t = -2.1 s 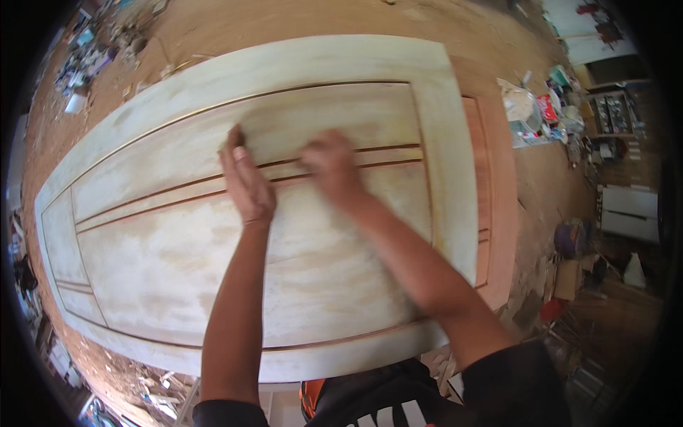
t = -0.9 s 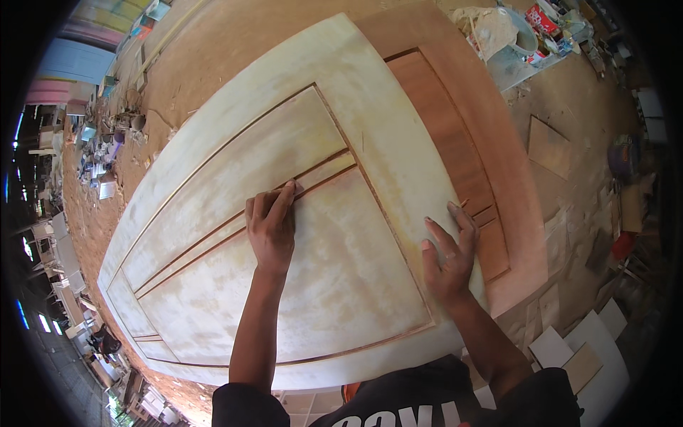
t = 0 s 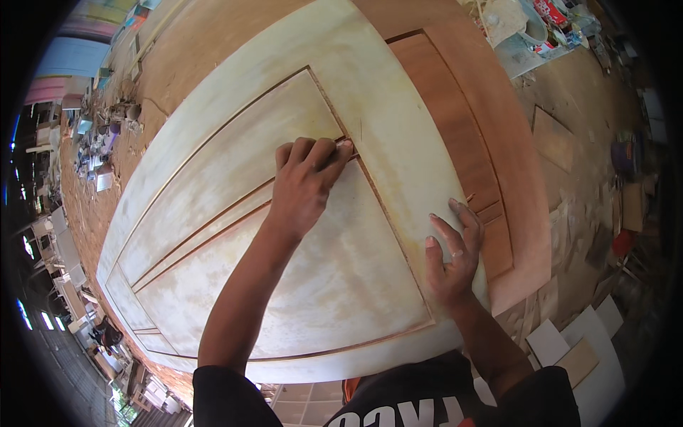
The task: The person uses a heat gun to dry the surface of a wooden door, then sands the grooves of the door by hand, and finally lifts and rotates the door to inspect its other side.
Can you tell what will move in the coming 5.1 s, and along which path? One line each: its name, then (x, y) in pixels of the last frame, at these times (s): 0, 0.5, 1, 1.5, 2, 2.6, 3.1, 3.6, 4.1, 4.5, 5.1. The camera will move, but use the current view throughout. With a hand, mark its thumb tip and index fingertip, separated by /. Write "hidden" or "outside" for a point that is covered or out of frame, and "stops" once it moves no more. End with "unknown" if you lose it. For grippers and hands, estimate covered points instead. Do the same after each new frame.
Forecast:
small folded piece of sandpaper: (350, 149) (340, 156) (329, 166) (347, 150) (341, 151) (342, 152) (297, 181) (230, 235) (287, 239) (289, 184) (233, 224)
left hand: (323, 178)/(343, 147) (312, 187)/(336, 157) (316, 184)/(332, 157) (324, 170)/(343, 145) (325, 176)/(339, 150) (324, 175)/(343, 145) (285, 199)/(298, 176) (228, 250)/(233, 233) (267, 270)/(258, 255) (169, 300)/(161, 304) (170, 304)/(163, 308)
right hand: (430, 241)/(430, 218) (431, 241)/(433, 216) (433, 240)/(437, 215) (434, 238)/(438, 212) (431, 238)/(435, 213) (431, 236)/(437, 209) (435, 237)/(441, 210) (429, 239)/(433, 216) (287, 248)/(286, 233) (294, 182)/(287, 179) (234, 223)/(232, 221)

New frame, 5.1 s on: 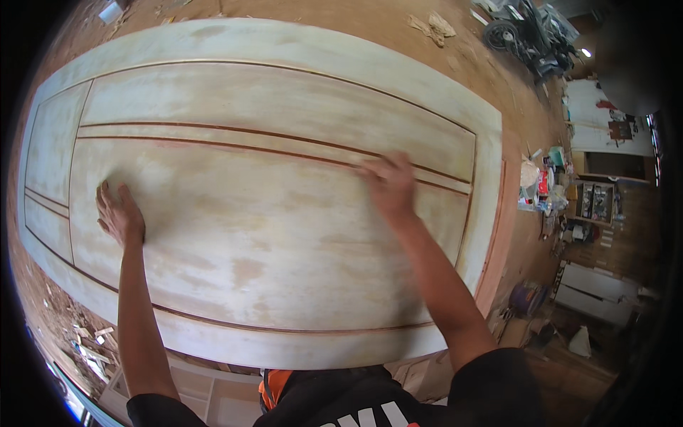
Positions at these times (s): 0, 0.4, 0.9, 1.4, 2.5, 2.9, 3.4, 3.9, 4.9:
small folded piece of sandpaper: (359, 169) (324, 159) (324, 158) (252, 148) (152, 128) (114, 127) (97, 130) (102, 128) (105, 130)
left hand: (119, 184)/(102, 182) (118, 187)/(100, 184) (126, 180)/(105, 178) (126, 183)/(106, 180) (118, 190)/(89, 178) (61, 166)/(51, 168) unknown
right hand: (362, 170)/(362, 166) (331, 166)/(331, 161) (319, 160)/(315, 153) (259, 147)/(254, 145) (155, 126)/(155, 124) (115, 126)/(117, 124) (99, 130)/(99, 127) (104, 130)/(102, 127) (109, 132)/(104, 130)

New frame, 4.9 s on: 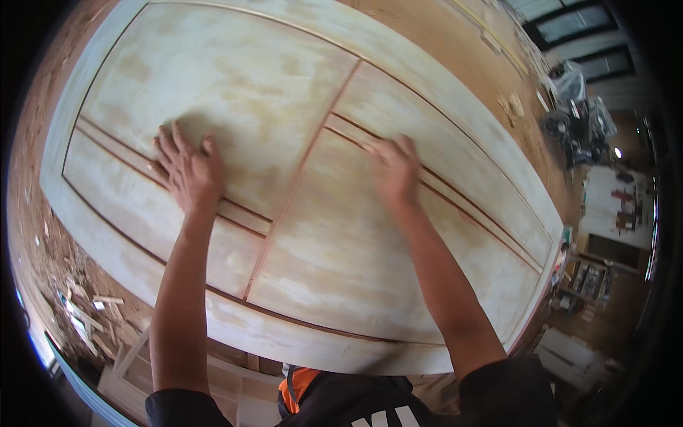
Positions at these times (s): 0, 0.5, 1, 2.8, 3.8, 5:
small folded piece of sandpaper: (366, 147) (412, 180) (372, 150) (396, 164) (445, 197) (492, 232)
left hand: (203, 136)/(170, 122) (196, 136)/(165, 124) (199, 132)/(167, 119) (199, 132)/(166, 121) (190, 129)/(161, 116) (361, 160)/(343, 127)
right hand: (373, 155)/(369, 149) (419, 187)/(417, 180) (380, 161)/(375, 153) (386, 163)/(389, 152) (447, 201)/(445, 194) (491, 231)/(496, 230)

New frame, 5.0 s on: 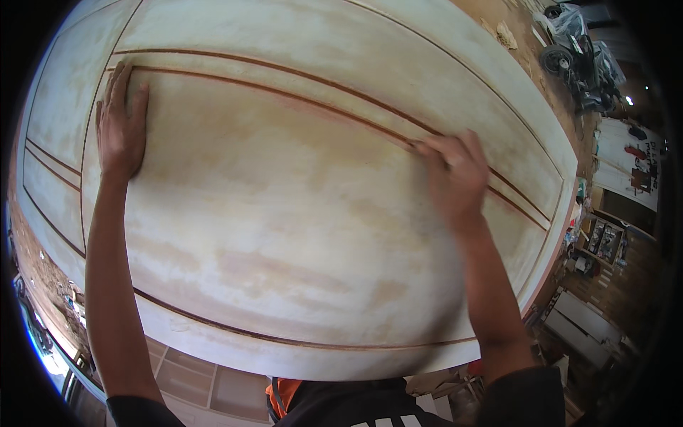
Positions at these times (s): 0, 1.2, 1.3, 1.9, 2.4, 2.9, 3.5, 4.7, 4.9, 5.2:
small folded piece of sandpaper: (415, 145) (484, 185) (492, 190) (440, 158) (403, 139) (545, 210) (486, 170) (412, 126) (285, 73) (329, 87)
left hand: (141, 83)/(127, 61) (128, 88)/(119, 64) (127, 87)/(119, 63) (126, 83)/(119, 59) (126, 85)/(119, 61) (121, 86)/(116, 64) (123, 87)/(118, 64) (138, 96)/(126, 69) (142, 91)/(129, 64) (145, 92)/(132, 65)
right hand: (415, 143)/(422, 138) (479, 183)/(482, 181) (489, 186)/(492, 185) (449, 166)/(449, 164) (412, 150)/(411, 145) (543, 212)/(548, 210) (488, 175)/(491, 172) (408, 124)/(408, 115) (301, 83)/(299, 75) (338, 97)/(334, 91)

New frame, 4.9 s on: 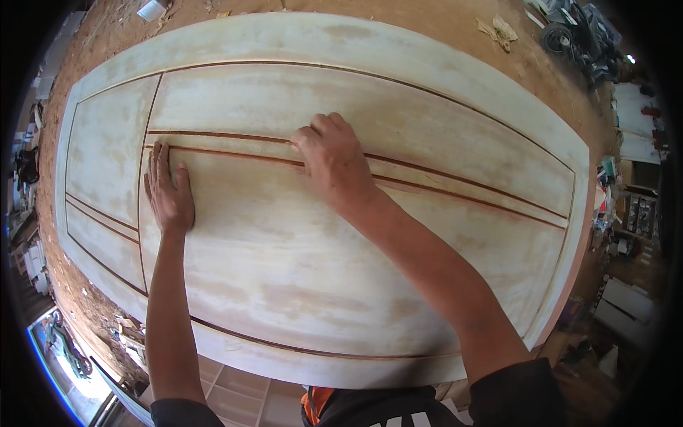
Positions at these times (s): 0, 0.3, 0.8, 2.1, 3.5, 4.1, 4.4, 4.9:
small folded piece of sandpaper: (293, 143) (331, 148) (256, 132) (467, 191) (459, 181) (180, 123) (176, 125) (167, 124)
left hand: (179, 165)/(162, 142) (183, 165)/(164, 142) (184, 165)/(166, 141) (171, 171)/(157, 147) (178, 169)/(162, 148) (197, 166)/(164, 145) (186, 170)/(158, 150) (189, 167)/(160, 148)
right hand: (308, 149)/(304, 143) (340, 155)/(335, 151) (265, 139)/(261, 137) (469, 200)/(469, 192) (464, 181)/(465, 176) (187, 120)/(188, 119) (178, 127)/(179, 123) (170, 120)/(170, 118)

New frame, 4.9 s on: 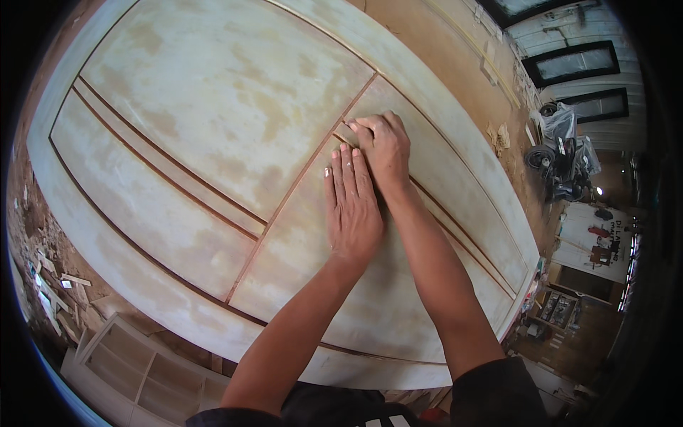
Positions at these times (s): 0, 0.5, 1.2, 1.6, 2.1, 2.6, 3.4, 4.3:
small folded piece of sandpaper: (350, 124) (347, 125) (342, 126) (400, 166) (492, 261) (370, 269) (243, 204) (186, 185)
left hand: (371, 190)/(352, 151) (380, 191)/(364, 155) (376, 191)/(343, 150) (365, 194)/(355, 151) (374, 187)/(363, 150) (306, 285)/(302, 279) (75, 90)/(61, 89) (64, 96)/(56, 94)
right hand: (358, 125)/(361, 124) (409, 159)/(409, 155) (353, 131)/(353, 128) (402, 167)/(405, 164) (494, 258)/(492, 254) (374, 276)/(370, 269) (248, 205)/(248, 199) (197, 195)/(186, 176)

